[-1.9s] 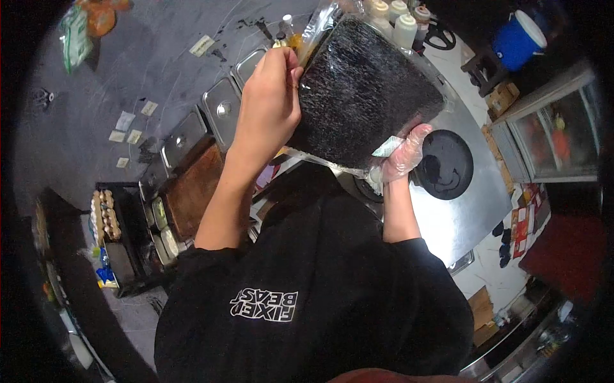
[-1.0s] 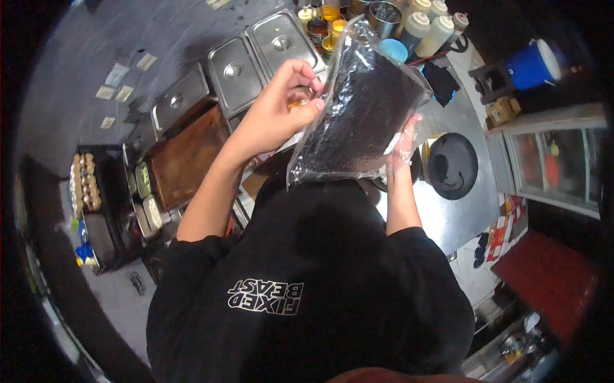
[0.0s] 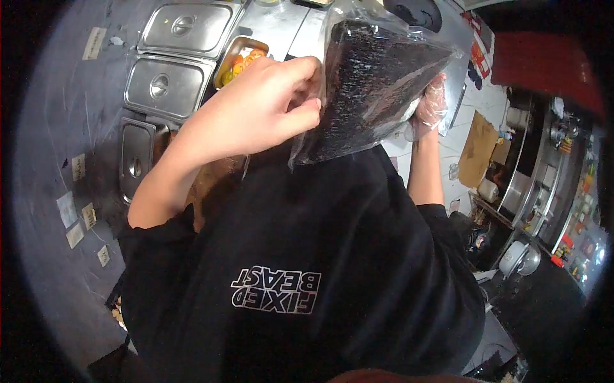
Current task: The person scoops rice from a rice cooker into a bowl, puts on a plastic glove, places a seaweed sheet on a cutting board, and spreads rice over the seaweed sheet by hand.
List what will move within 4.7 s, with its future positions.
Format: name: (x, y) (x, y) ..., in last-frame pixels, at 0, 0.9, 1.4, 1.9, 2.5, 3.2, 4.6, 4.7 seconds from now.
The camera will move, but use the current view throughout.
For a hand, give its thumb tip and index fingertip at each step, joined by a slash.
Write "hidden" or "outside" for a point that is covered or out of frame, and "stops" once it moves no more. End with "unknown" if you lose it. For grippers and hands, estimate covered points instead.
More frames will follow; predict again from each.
clear plastic pack of seaweed sheets: (376, 88) (473, 171) (481, 179) (480, 176) (474, 175) (475, 158) (472, 153) (470, 153)
left hand: (313, 104)/(307, 99) (483, 214)/(479, 208) (492, 217)/(487, 218) (486, 210)/(483, 210) (480, 215)/(477, 212) (479, 185)/(484, 178) (468, 161)/(466, 157) (465, 158)/(462, 155)
right hand: (442, 74)/(419, 60) (487, 138)/(472, 123) (492, 139)/(474, 125) (492, 144)/(476, 126) (483, 133)/(469, 118) (493, 140)/(478, 121) (491, 153)/(479, 131) (490, 154)/(479, 131)

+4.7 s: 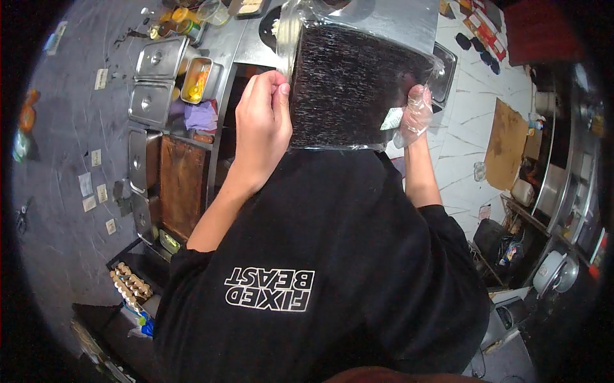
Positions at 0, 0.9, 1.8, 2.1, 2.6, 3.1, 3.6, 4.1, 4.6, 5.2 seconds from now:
clear plastic pack of seaweed sheets: (351, 86) (344, 91) (344, 90) (347, 90) (353, 98) (349, 101) (348, 104) (347, 108) (333, 103) (334, 107)
left hand: (283, 84)/(283, 82) (282, 100)/(279, 95) (288, 117)/(284, 106) (292, 113)/(286, 108) (311, 126)/(303, 124) (313, 135)/(307, 135) (316, 137)/(310, 138) (321, 129)/(325, 132) (297, 118)/(294, 118) (299, 139)/(294, 134)
right hand: (419, 88)/(407, 70) (411, 86)/(397, 66) (399, 68)/(392, 60) (403, 68)/(393, 59) (402, 67)/(387, 53) (394, 62)/(374, 52) (390, 57)/(360, 46) (371, 57)/(348, 48) (366, 51)/(337, 48) (355, 55)/(334, 47)

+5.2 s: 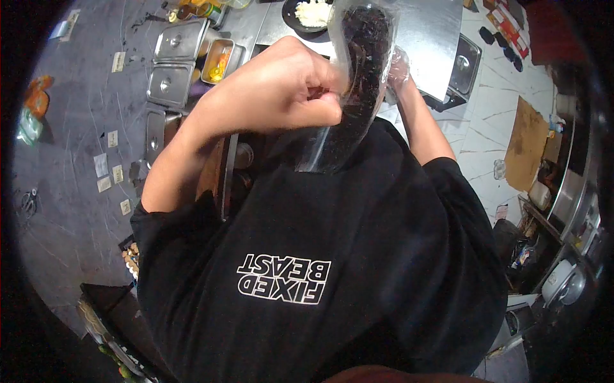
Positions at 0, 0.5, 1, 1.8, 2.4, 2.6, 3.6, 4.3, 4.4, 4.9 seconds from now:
clear plastic pack of seaweed sheets: (361, 81) (345, 76) (353, 79) (355, 64) (361, 57) (363, 63) outside outside outside (382, 3)
left hand: (327, 105)/(321, 100) (302, 93)/(294, 87) (328, 106)/(325, 99) (307, 75)/(299, 69) (307, 45)/(315, 25) (313, 52)/(321, 32) outside outside outside outside
right hand: (381, 34)/(359, 27) (391, 41)/(365, 33) (386, 38)/(359, 29) (404, 45)/(389, 34) (412, 41)/(396, 23) (413, 41)/(398, 24) outside outside outside (427, 2)/outside

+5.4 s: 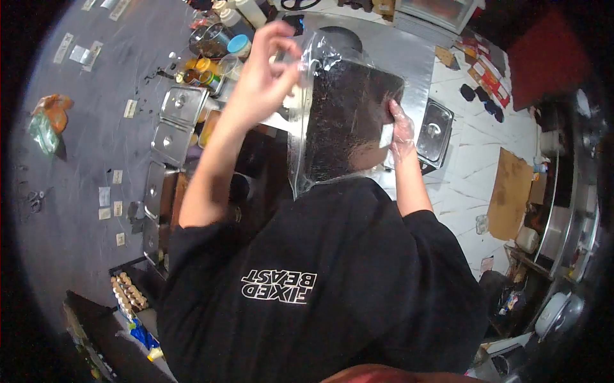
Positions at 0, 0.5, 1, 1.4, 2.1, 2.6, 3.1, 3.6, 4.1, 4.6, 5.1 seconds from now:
clear plastic pack of seaweed sheets: (347, 119) (332, 152) (298, 153) (242, 168) (189, 173) (130, 236) (117, 300) (117, 349) (135, 356) (141, 349) (140, 350)
left hand: (303, 68)/(295, 36) (281, 168)/(286, 161) (241, 201)/(238, 184) (199, 227)/(201, 221) (167, 223)/(168, 213) (116, 263)/(112, 263) unknown
right hand: (390, 103)/(380, 93) (373, 127)/(365, 124) (331, 128)/(327, 126) (258, 144)/(261, 137) (188, 138)/(193, 143) (122, 197)/(126, 200) unknown

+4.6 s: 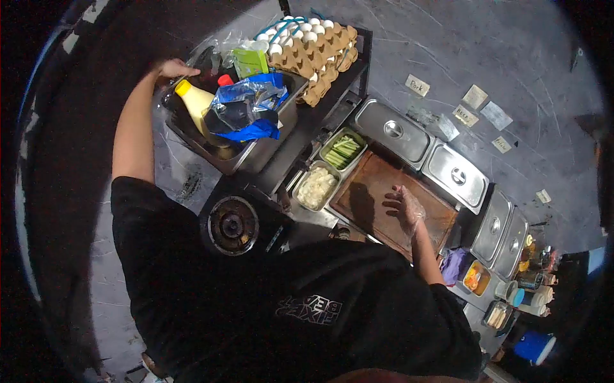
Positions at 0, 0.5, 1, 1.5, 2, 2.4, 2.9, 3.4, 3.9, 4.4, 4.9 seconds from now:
single dark seaweed sheet: hidden hidden hidden hidden hidden hidden hidden hidden (173, 36) (300, 59) (432, 230)
left hand: (198, 74)/(186, 76) (197, 73)/(188, 67) (192, 75)/(186, 60) (193, 72)/(185, 68) (189, 70)/(186, 65) (185, 73)/(191, 65) (190, 73)/(189, 70) (179, 54)/(175, 53) (147, 28)/(148, 20) (221, 33)/(244, 9) (173, 67)/(172, 63)
right hand: (403, 186)/(392, 188) (393, 188)/(385, 189) (386, 191)/(380, 191) (385, 191)/(378, 192) (386, 191)/(378, 191) (384, 194)/(377, 194) (383, 196)/(376, 196) (384, 196)/(378, 197) (366, 152)/(369, 144) (368, 92)/(366, 60) (441, 232)/(441, 233)

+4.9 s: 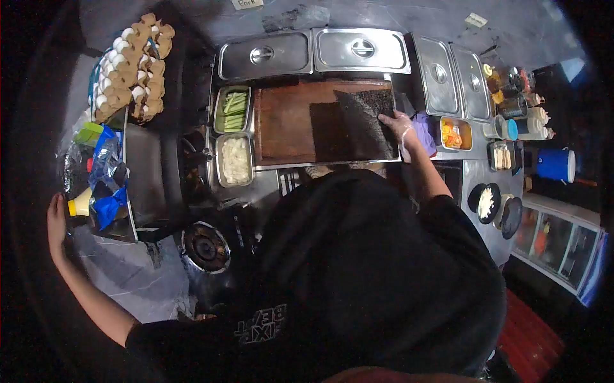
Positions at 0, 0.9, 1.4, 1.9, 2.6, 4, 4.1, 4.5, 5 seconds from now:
single dark seaweed sheet: (369, 120) (359, 121) (359, 122) (359, 123) (357, 122) (358, 121) stops
left hand: (58, 198)/(57, 193) (57, 194)/(59, 190) (65, 189)/(66, 184) (65, 195)/(63, 193) (62, 194)/(61, 194) (59, 195)/(56, 192) (63, 196)/(62, 194) (61, 191)/(57, 187) (53, 160)/(54, 154)
right hand: (379, 116)/(382, 115) (388, 119)/(394, 110) (389, 122)/(396, 114) (387, 120)/(393, 112) (385, 119)/(390, 112) (382, 115)/(386, 110) (381, 114)/(385, 111) (335, 83)/(334, 70) (286, 117)/(287, 105)

